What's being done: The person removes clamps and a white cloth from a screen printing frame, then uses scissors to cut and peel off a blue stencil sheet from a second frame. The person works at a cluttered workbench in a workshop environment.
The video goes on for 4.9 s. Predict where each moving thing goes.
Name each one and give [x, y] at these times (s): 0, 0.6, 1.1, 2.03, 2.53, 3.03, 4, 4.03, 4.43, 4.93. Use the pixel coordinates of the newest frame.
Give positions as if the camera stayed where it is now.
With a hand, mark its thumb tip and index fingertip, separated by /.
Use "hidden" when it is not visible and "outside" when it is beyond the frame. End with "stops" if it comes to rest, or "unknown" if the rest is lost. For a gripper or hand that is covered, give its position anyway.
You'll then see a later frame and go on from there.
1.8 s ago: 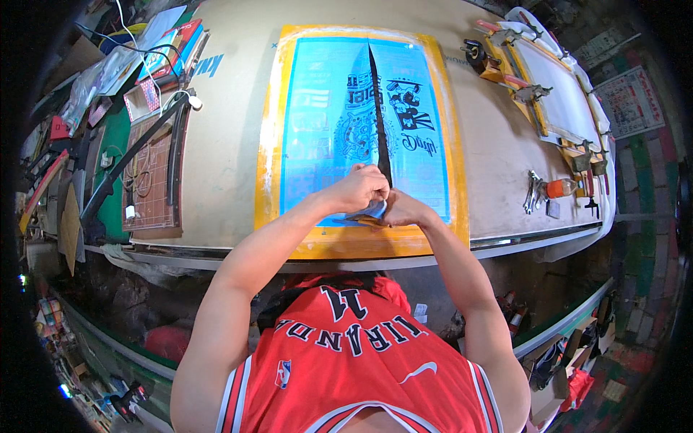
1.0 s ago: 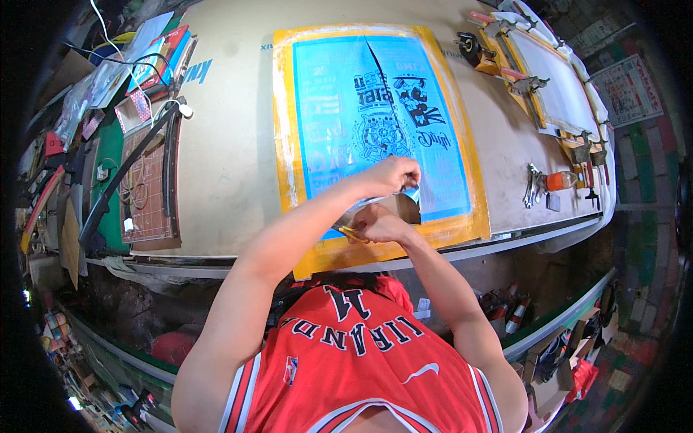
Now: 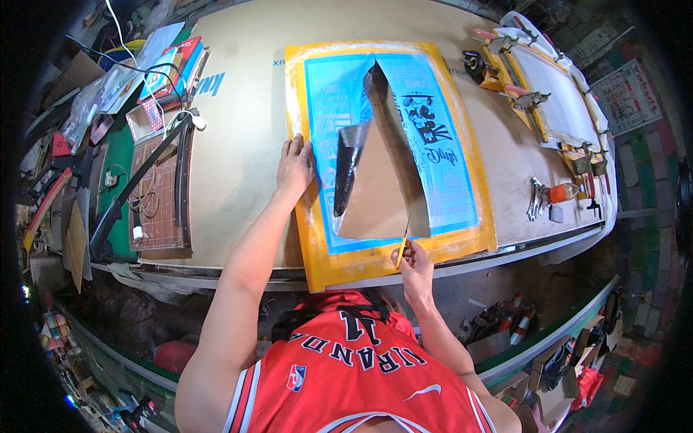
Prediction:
yellow screen printing frame: [388, 154] [387, 153] [354, 144] [337, 166] [347, 158] stops
yellow-handled scissors: [403, 247] [408, 242] [462, 181] [457, 142] [470, 219] [452, 219] [413, 224] [412, 225] [404, 223] [422, 216]
blue stencil piece with lettering: [341, 135] [341, 135] [341, 135] [341, 135] [363, 191] [377, 185] [357, 192] [355, 190] [343, 181] [367, 172]
left hand: [307, 159]/[308, 143] [342, 247]/[333, 236] [407, 239]/[395, 234] [436, 227]/[430, 221] [408, 213]/[421, 210] [416, 199]/[421, 200] [422, 197]/[423, 197] [422, 197]/[423, 197] [430, 194]/[430, 194] [457, 184]/[459, 186]
right hand: [394, 254]/[400, 242] [399, 249]/[407, 237] [457, 185]/[459, 177] [454, 154]/[451, 143] [476, 226]/[465, 215] [462, 227]/[455, 216] [425, 232]/[421, 224] [425, 232]/[420, 224] [420, 233]/[401, 215] [430, 230]/[424, 210]

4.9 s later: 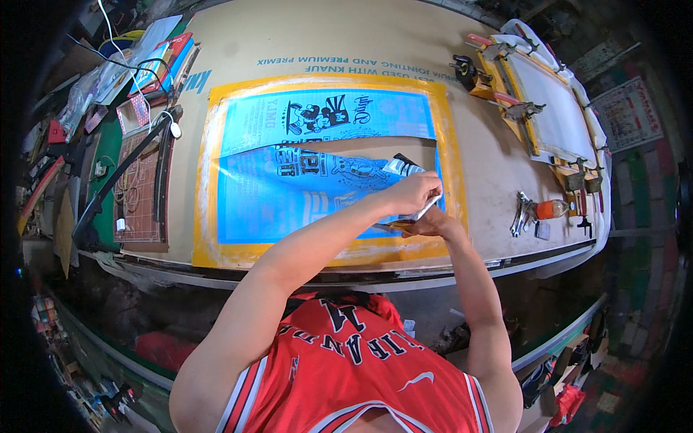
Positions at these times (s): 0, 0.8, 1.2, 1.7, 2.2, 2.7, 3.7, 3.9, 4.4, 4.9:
yellow screen printing frame: [330, 162] [330, 162] [330, 162] [330, 162] [330, 162] [330, 162] [318, 154] [313, 152] [321, 153] [325, 148]
yellow-handled scissors: [396, 226] [358, 228] [359, 227] [328, 227] [296, 236] [285, 235] [392, 205] [397, 186] [414, 156] [410, 151]
blue stencil piece with lettering: [319, 184] [298, 192] [299, 185] [309, 182] [315, 180] [328, 187] [342, 162] stops
left hand: [433, 195]/[435, 197] [331, 209]/[295, 174] [325, 218]/[329, 215] [341, 199]/[342, 199] [350, 181]/[351, 180] [337, 176]/[344, 159] [235, 185]/[214, 162] [248, 196]/[213, 177] [305, 253]/[265, 237] [340, 273]/[300, 248]
right hand: [402, 241]/[399, 220] [368, 235]/[361, 226] [369, 235]/[362, 224] [335, 236]/[326, 226] [288, 240]/[284, 223] [291, 248]/[290, 232] [383, 215]/[389, 200] [390, 197]/[394, 181] [415, 159]/[411, 148] [409, 156]/[405, 146]

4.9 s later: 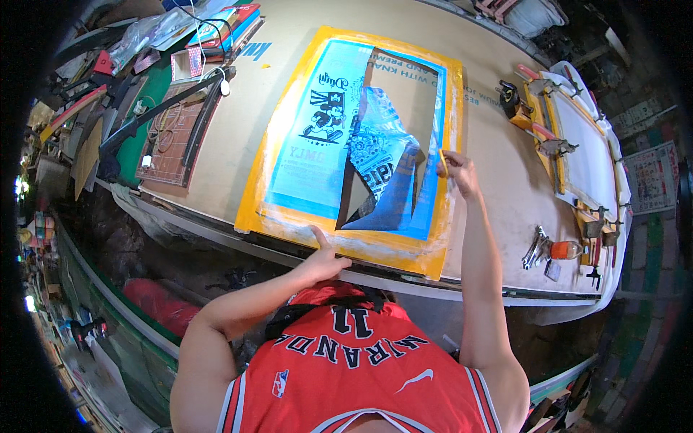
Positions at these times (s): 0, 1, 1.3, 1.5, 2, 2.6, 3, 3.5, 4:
yellow-handled scissors: [443, 160] [430, 230] [425, 232] [424, 236] [404, 232] [375, 227] [349, 221] stops
blue stencil piece with lettering: [381, 157] [382, 144] [399, 146] [401, 146] [406, 143] [398, 139] [390, 133] [404, 107] [389, 131]
left hand: [348, 260]/[316, 228] [399, 194]/[399, 196] [408, 190]/[409, 191] [408, 190]/[411, 191] [414, 195]/[412, 194] [404, 189]/[404, 190] [398, 177]/[401, 178] [408, 155]/[442, 153] [322, 197]/[328, 201]
right hand: [441, 165]/[439, 155] [439, 240]/[432, 229] [438, 242]/[427, 233] [433, 246]/[427, 235] [415, 241]/[408, 232] [383, 234]/[372, 226] [358, 232]/[348, 217] [357, 238]/[353, 225] [354, 232]/[359, 225]

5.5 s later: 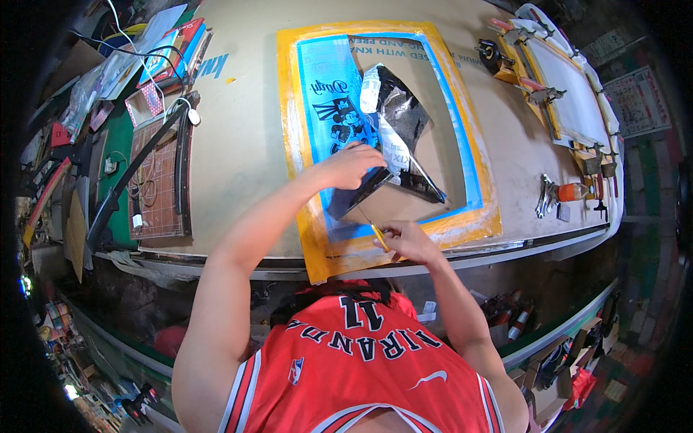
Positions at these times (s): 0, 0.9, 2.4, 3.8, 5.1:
yellow screen printing frame: [384, 132] [379, 120] [355, 146] stops
yellow-handled scissors: [375, 229] [429, 197] [465, 205] [336, 214] [318, 225]
blue stencil piece with cartoon print: [338, 124] [329, 112] [341, 184] [344, 175] [373, 128]
left hand: [363, 179]/[384, 167] [344, 147]/[350, 134] [425, 181]/[424, 178] [414, 109]/[410, 95] [374, 143]/[376, 139]
right hand: [375, 241]/[380, 232] [420, 210]/[437, 193] [478, 211]/[471, 200] [344, 215]/[336, 198] [329, 232]/[325, 223]

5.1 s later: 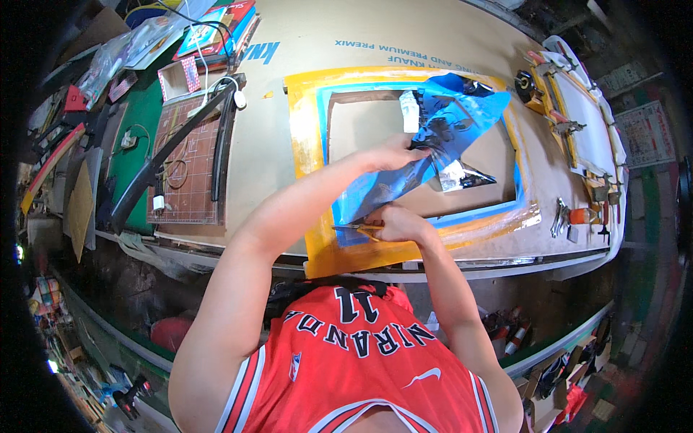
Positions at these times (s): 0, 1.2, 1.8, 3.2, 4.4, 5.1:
yellow-handled scissors: [363, 227] [338, 236] [337, 232] [334, 200] [391, 253] [463, 169]
blue stencil piece with lettering: [444, 162] [444, 162] [444, 162] [444, 162] [444, 162] [373, 270]
blue stencil piece with cartoon print: [428, 141] [423, 192] [422, 190] [424, 181] [439, 178] [397, 252]
left hand: [432, 155]/[430, 151] [357, 207]/[360, 190] [372, 193]/[374, 191] [371, 180]/[372, 178] [383, 158]/[390, 158] [292, 208]/[298, 192]
right hand: [373, 235]/[369, 227] [331, 245]/[345, 242] [331, 242]/[344, 238] [331, 204]/[340, 203] [396, 261]/[391, 242] [463, 178]/[466, 174]

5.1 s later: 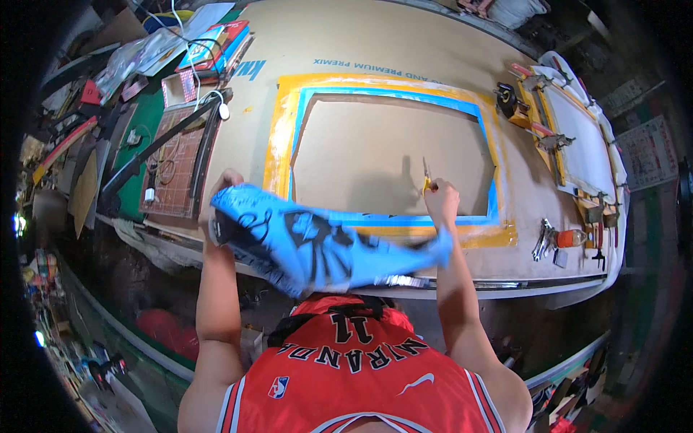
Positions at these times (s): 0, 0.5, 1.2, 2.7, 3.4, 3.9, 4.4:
yellow-handled scissors: [427, 179] [477, 223] [518, 217] [518, 217] hidden hidden hidden
blue stencil piece with lettering: [271, 254] [367, 208] [420, 225] [206, 253] [235, 248] [186, 258] [173, 258]
blue stencil piece with cartoon print: [325, 251] [398, 187] [448, 198] [208, 244] [243, 237] [188, 261] [173, 256]
left hand: [225, 200]/[238, 189] [345, 193]/[348, 181] [398, 213]/[407, 202] [208, 241]/[201, 239] [218, 263]/[236, 258] [189, 255]/[195, 250] [174, 290]/[173, 286]
right hand: [428, 188]/[432, 184] [481, 234]/[480, 234] [483, 228]/[487, 213] [216, 264]/[234, 229] [253, 232]/[257, 219] [197, 280]/[192, 257] [214, 241]/[204, 240]

